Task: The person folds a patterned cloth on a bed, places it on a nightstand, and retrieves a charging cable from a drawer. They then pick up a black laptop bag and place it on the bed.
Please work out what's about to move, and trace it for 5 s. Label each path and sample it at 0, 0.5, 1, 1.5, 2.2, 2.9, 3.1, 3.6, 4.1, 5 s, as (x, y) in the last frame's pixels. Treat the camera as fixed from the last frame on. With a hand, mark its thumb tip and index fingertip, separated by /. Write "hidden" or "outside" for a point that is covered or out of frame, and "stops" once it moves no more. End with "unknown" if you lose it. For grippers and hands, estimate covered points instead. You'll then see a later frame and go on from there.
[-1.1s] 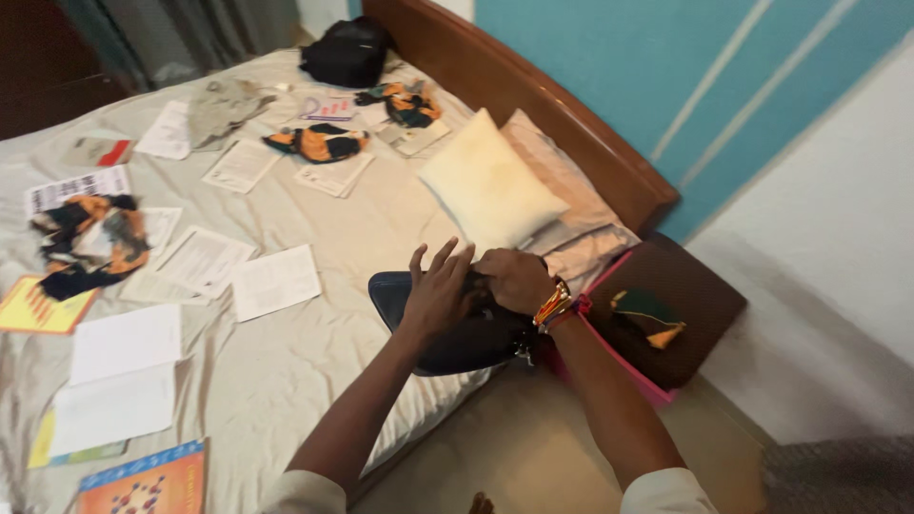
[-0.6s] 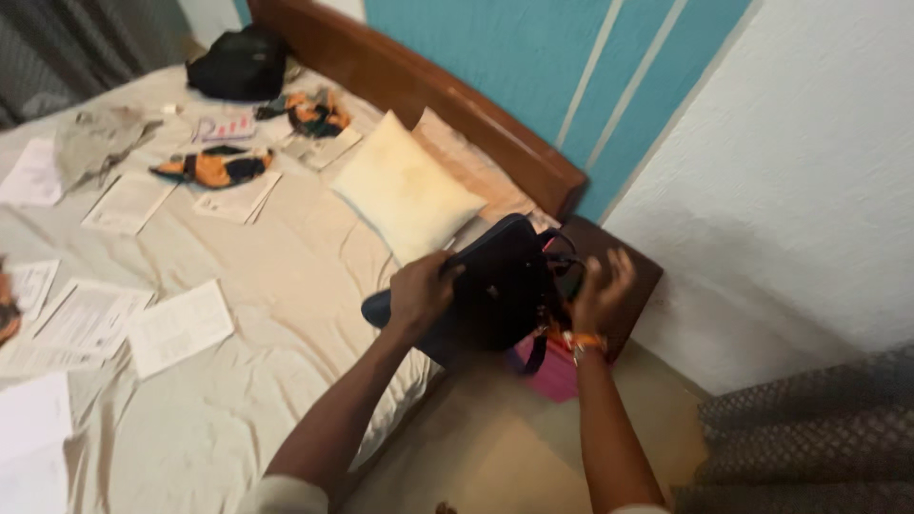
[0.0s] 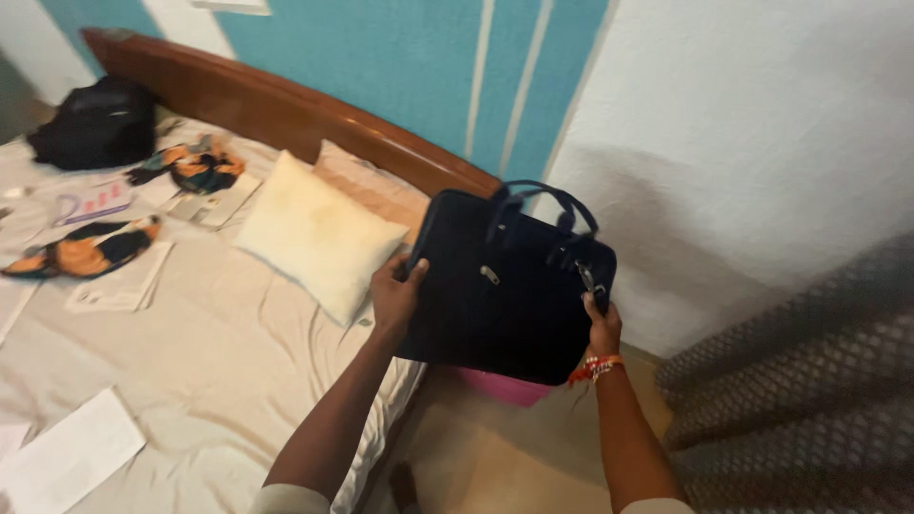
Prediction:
black laptop bag: (503, 293) (533, 242) (544, 222) (550, 228) (554, 247) (561, 234) stops
left hand: (425, 265)/(421, 262) (451, 223)/(445, 223) (472, 209)/(466, 206) (484, 220)/(481, 213) (511, 247)/(491, 222) (526, 251)/(519, 219) (514, 237)/(511, 202) (438, 240)/(423, 201) (364, 297)/(330, 260) outside
right hand: (587, 296)/(587, 295) (610, 239)/(619, 240) (607, 230)/(618, 232) (601, 248)/(615, 246) (603, 264)/(620, 253) (565, 246)/(587, 227) (550, 222)/(571, 199) (452, 219)/(467, 191) (380, 268)/(379, 232) (111, 510)/(74, 471)

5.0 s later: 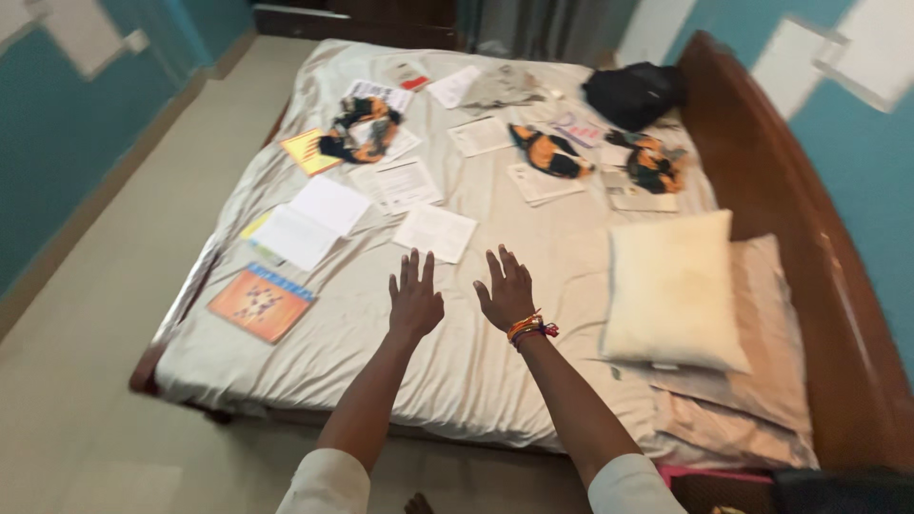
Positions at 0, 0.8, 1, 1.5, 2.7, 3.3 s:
left hand: (440, 297)/(428, 253) (304, 268)/(275, 234) (282, 260)/(251, 229) (217, 252)/(186, 217) (40, 218)/(6, 188) outside
right hand: (478, 284)/(491, 252) (327, 240)/(329, 208) (308, 228)/(309, 196) (249, 221)/(253, 190) (43, 187)/(45, 158) outside

